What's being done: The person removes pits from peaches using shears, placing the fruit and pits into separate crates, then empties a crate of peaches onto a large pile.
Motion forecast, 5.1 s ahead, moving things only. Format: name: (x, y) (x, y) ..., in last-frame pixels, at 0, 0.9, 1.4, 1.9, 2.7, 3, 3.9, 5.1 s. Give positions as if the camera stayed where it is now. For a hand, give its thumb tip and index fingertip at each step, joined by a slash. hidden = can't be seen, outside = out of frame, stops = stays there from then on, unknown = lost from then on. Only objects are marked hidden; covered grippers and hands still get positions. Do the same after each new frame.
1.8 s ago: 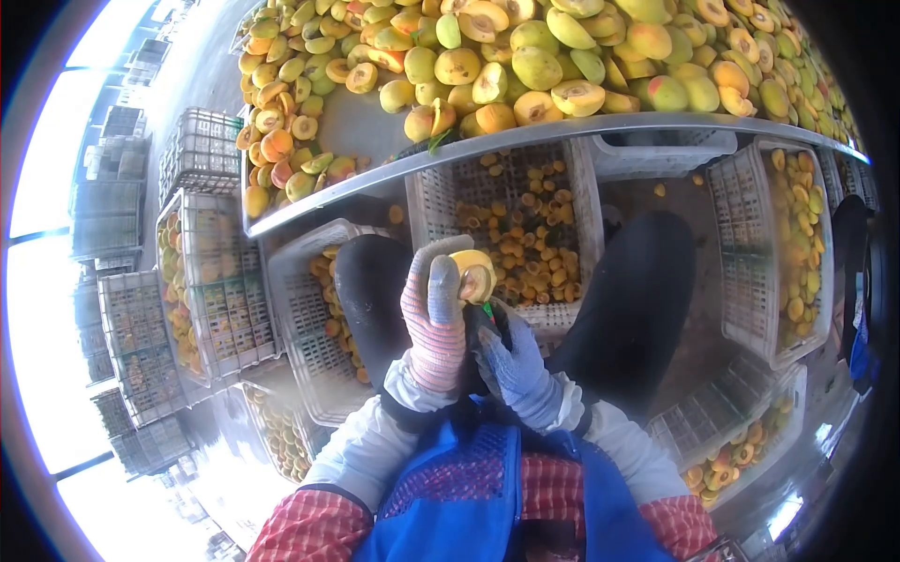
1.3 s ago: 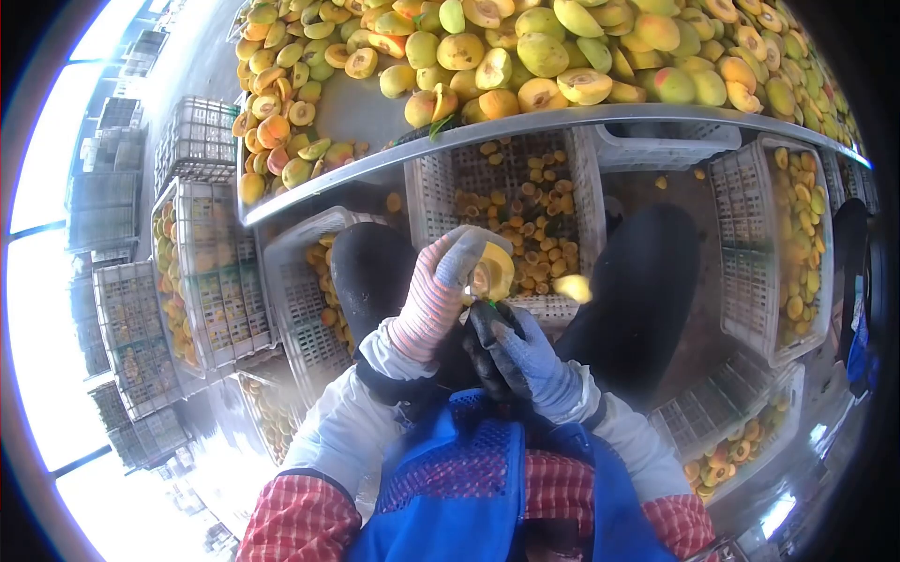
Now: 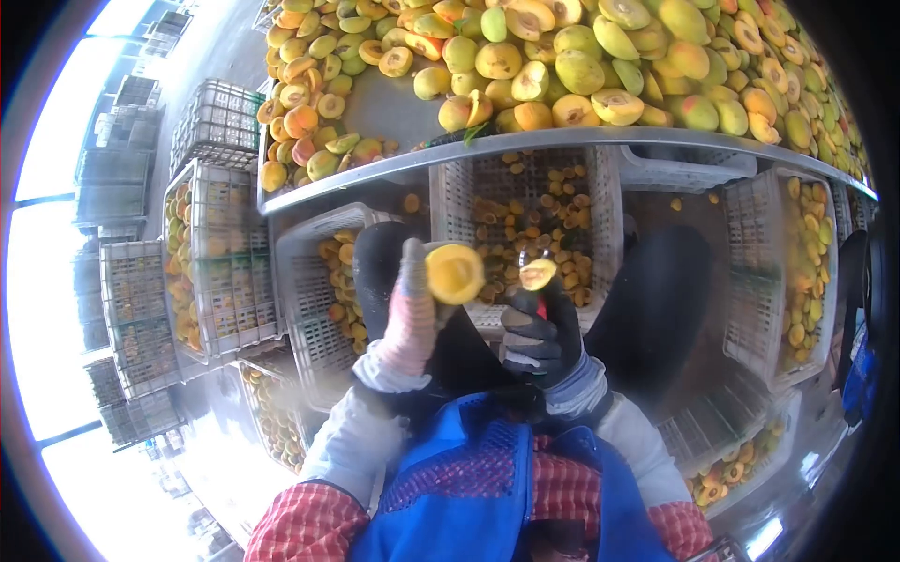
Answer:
pitting shears with red and green handle: (539, 299) (489, 289) (561, 251) (569, 239) (566, 243) (569, 231) (543, 312) (522, 324)
large yellow peach half: hidden hidden hidden hidden (473, 49) (463, 108) (524, 267) (514, 288)
left hand: (404, 244)/(451, 255) (503, 120)/(511, 117) outside (622, 34)/(607, 14) (477, 86)/(479, 59) (475, 89)/(447, 89) (502, 252)/(512, 241) (481, 267)/(515, 262)
right hand: (551, 277)/(533, 306) (471, 301)/(461, 280) (543, 253)/(531, 242) (554, 238)/(548, 238) (559, 237)/(547, 232) (565, 237)/(542, 227) (525, 323)/(537, 301) (518, 344)/(515, 315)

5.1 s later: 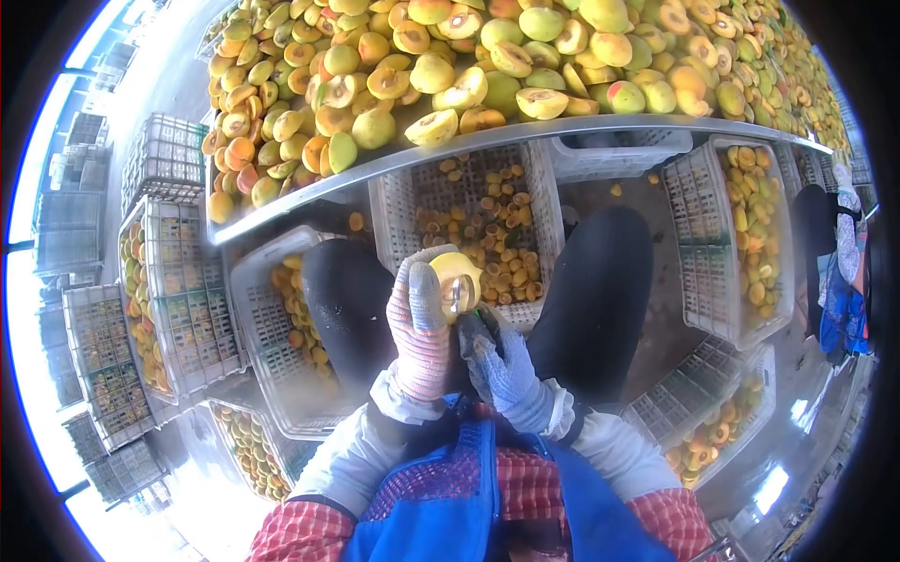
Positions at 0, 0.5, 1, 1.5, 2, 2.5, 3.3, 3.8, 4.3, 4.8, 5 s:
pitting shears with red and green handle: (468, 318) (477, 312) (513, 270) (506, 278) (483, 315) (493, 319) (489, 334) (473, 332) (484, 308) (471, 272) (491, 244)
large yellow peach half: (453, 282) (467, 279) (441, 257) (454, 283) (464, 283) (478, 288) (476, 292) (462, 286) (316, 297) hidden hidden
green-yellow peach half: (342, 152) (342, 152) (342, 152) (342, 152) (342, 152) (342, 152) (342, 152) (342, 152) (342, 152) (338, 136) (376, 143)
left hand: (418, 265)/(451, 258) (448, 258)/(467, 253) (434, 240)/(450, 244) (445, 261)/(456, 260) (446, 263)/(461, 256) (457, 268)/(471, 260) (476, 271)/(490, 272) (466, 271)/(471, 261) (280, 283)/(308, 267) (360, 147)/(330, 132) (386, 176)/(379, 138)
right hand: (467, 337)/(461, 310) (475, 336)/(472, 305) (479, 293)/(490, 266) (473, 299)/(486, 278) (469, 339)/(472, 309) (479, 345)/(478, 313) (496, 314)/(491, 358) (480, 315)/(479, 355) (498, 290)/(494, 331) (465, 275)/(456, 283) (490, 242)/(468, 251)

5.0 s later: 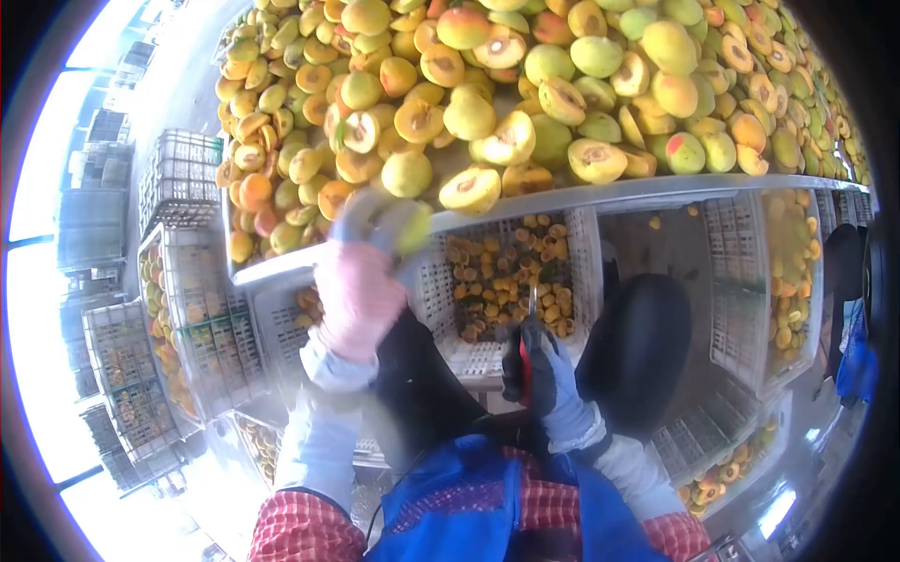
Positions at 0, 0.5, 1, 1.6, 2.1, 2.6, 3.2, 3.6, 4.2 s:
pitting shears with red and green handle: (530, 330) (505, 341) (490, 392) (485, 398) (499, 410) (548, 361) (646, 301) (641, 283) (562, 287)
green-yellow peach half: (406, 228) (466, 356) (470, 390) (481, 377) (488, 379) (292, 373) hidden hidden hidden
round yellow-green peach half: (406, 174) (406, 174) (406, 174) (406, 174) (406, 174) (406, 174) (406, 174) (406, 174) (388, 169)
left hand: (419, 256)/(409, 215) (455, 343)/(466, 318) (435, 378)/(466, 343) (476, 349)/(494, 351) (473, 350)/(499, 347) (284, 357)/(287, 343) (569, 453)/(585, 415) (444, 279)/(417, 245) (383, 169)/(376, 155)
right hand: (530, 332)/(505, 332) (490, 363)/(497, 338) (481, 413)/(472, 392) (492, 407)/(474, 408) (509, 392)/(506, 431) (563, 351)/(530, 374) (670, 278)/(623, 266) (587, 296)/(610, 251) (561, 295)/(546, 278)

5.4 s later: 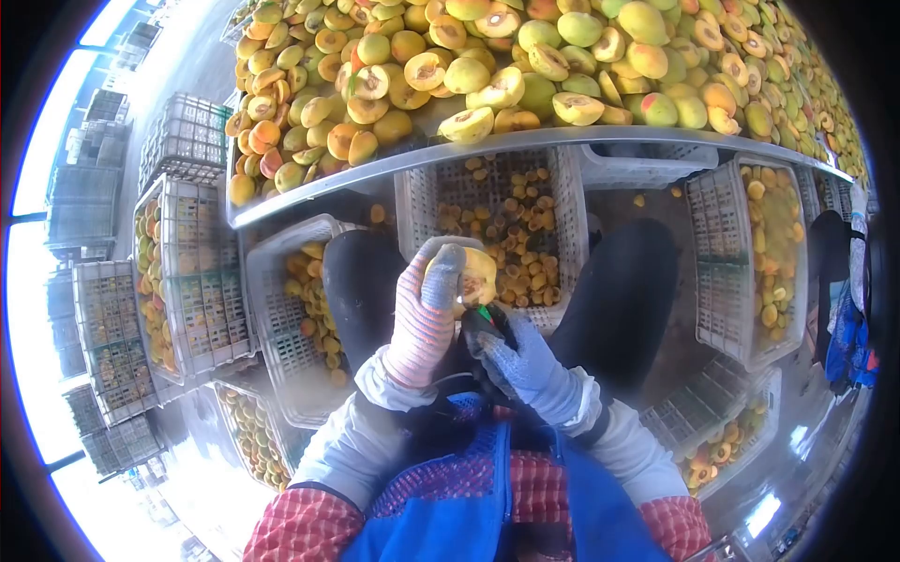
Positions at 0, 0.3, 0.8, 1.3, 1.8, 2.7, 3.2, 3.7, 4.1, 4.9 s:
pitting shears with red and green handle: (484, 312) (483, 326) (486, 319) (501, 310) (484, 276) (499, 238) (479, 295) (477, 320) (484, 313) (489, 320)
orange-yellow peach half: (363, 146) (363, 146) (363, 146) (363, 146) (363, 146) (462, 230) (459, 267) (461, 289) (466, 284) (486, 285)
left hand: (452, 247)/(477, 249) (466, 255)/(485, 251) (483, 254)/(491, 244) (432, 245)/(465, 255) (343, 169)/(319, 174) (457, 234)/(450, 203) (429, 244)/(457, 241) (432, 263)/(457, 266) (430, 262)/(466, 262) (490, 248)/(500, 270)
right hand: (471, 332)/(466, 326) (494, 311)/(481, 353) (499, 303)/(495, 345) (513, 295)/(506, 337) (496, 262)/(483, 287) (483, 251)/(475, 249) (466, 317)/(470, 291) (462, 346)/(469, 308) (471, 341)/(486, 301) (503, 324)/(476, 328)

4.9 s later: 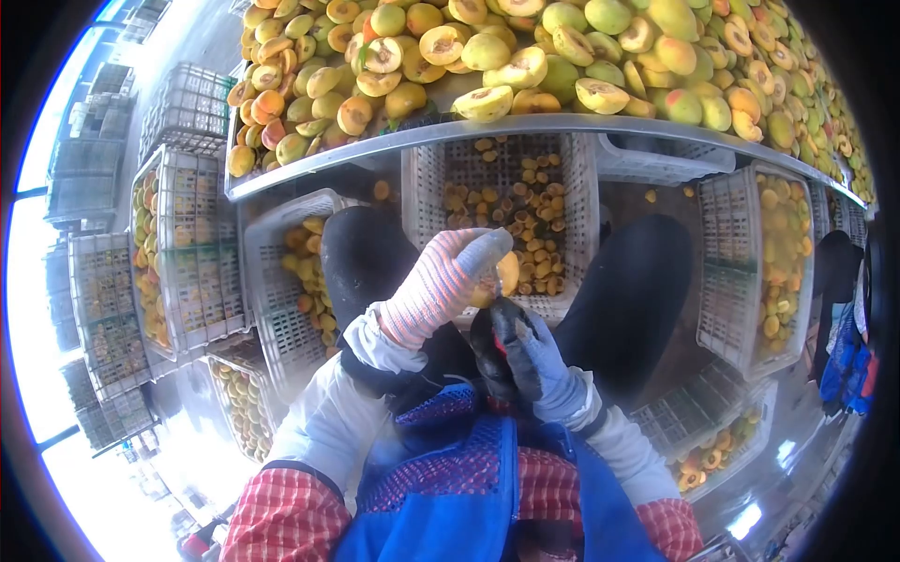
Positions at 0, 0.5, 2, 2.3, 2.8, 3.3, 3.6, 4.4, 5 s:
pitting shears with red and green handle: (496, 312) (492, 318) (479, 247) (476, 274) (480, 322) (470, 303) (488, 312) (510, 242) (481, 266)
orange peach half: (354, 115) (354, 115) (453, 215) (461, 242) (479, 271) (466, 261) (459, 264) hidden hidden
golden peach half: hidden hidden (370, 114) (370, 114) (370, 114) (370, 114) (370, 114) (371, 113) (460, 227)
left hand: (503, 235)/(511, 259) (470, 234)/(502, 263) (442, 178)/(453, 177) (440, 207)/(461, 213) (474, 236)/(490, 245) (465, 230)/(473, 238) (436, 226)/(470, 246) (380, 117)/(362, 95) (448, 217)/(450, 209)
right hand: (512, 318)/(482, 320) (509, 301)/(494, 350) (469, 270)/(467, 244) (460, 298)/(469, 272) (502, 313)/(469, 343) (483, 286)/(477, 327) (495, 286)/(497, 340) (519, 233)/(496, 255) (468, 286)/(470, 259)

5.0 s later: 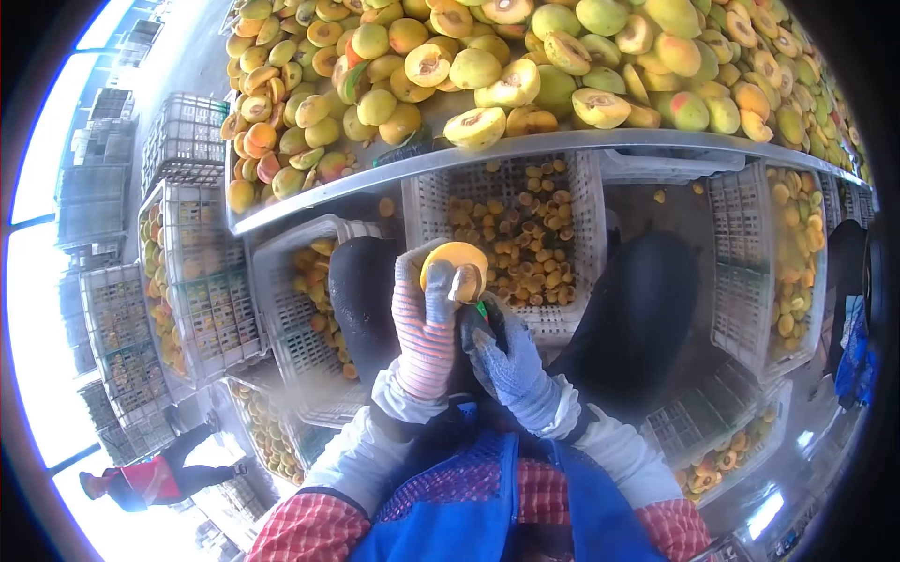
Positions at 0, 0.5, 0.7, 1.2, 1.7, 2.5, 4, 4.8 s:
pitting shears with red and green handle: (480, 308) (492, 328) (491, 335) (499, 356) (483, 298) (488, 306) (491, 328) (523, 273)
golden peach half: (456, 271) (475, 298) (479, 298) (479, 308) hidden hidden hidden hidden
small yellow-green peach half: (375, 107) (375, 107) (375, 107) (375, 107) (375, 107) (474, 270) (302, 287) hidden
deep yellow peach half: (399, 124) (399, 124) (399, 124) (399, 124) (399, 124) (399, 124) (399, 124) (404, 147)
left hand: (440, 266)/(445, 252) (465, 292)/(467, 276) (482, 280)/(495, 273) (441, 283)/(480, 278) (342, 157)/(323, 138) (454, 247)/(477, 245) (297, 274)/(300, 267) (409, 153)/(401, 131)
right hand: (467, 331)/(469, 300) (485, 346)/(478, 318) (496, 345)/(476, 332) (516, 333)/(505, 384) (497, 284)/(481, 321) (471, 330)/(475, 301) (496, 312)/(494, 348) (529, 272)/(502, 297)

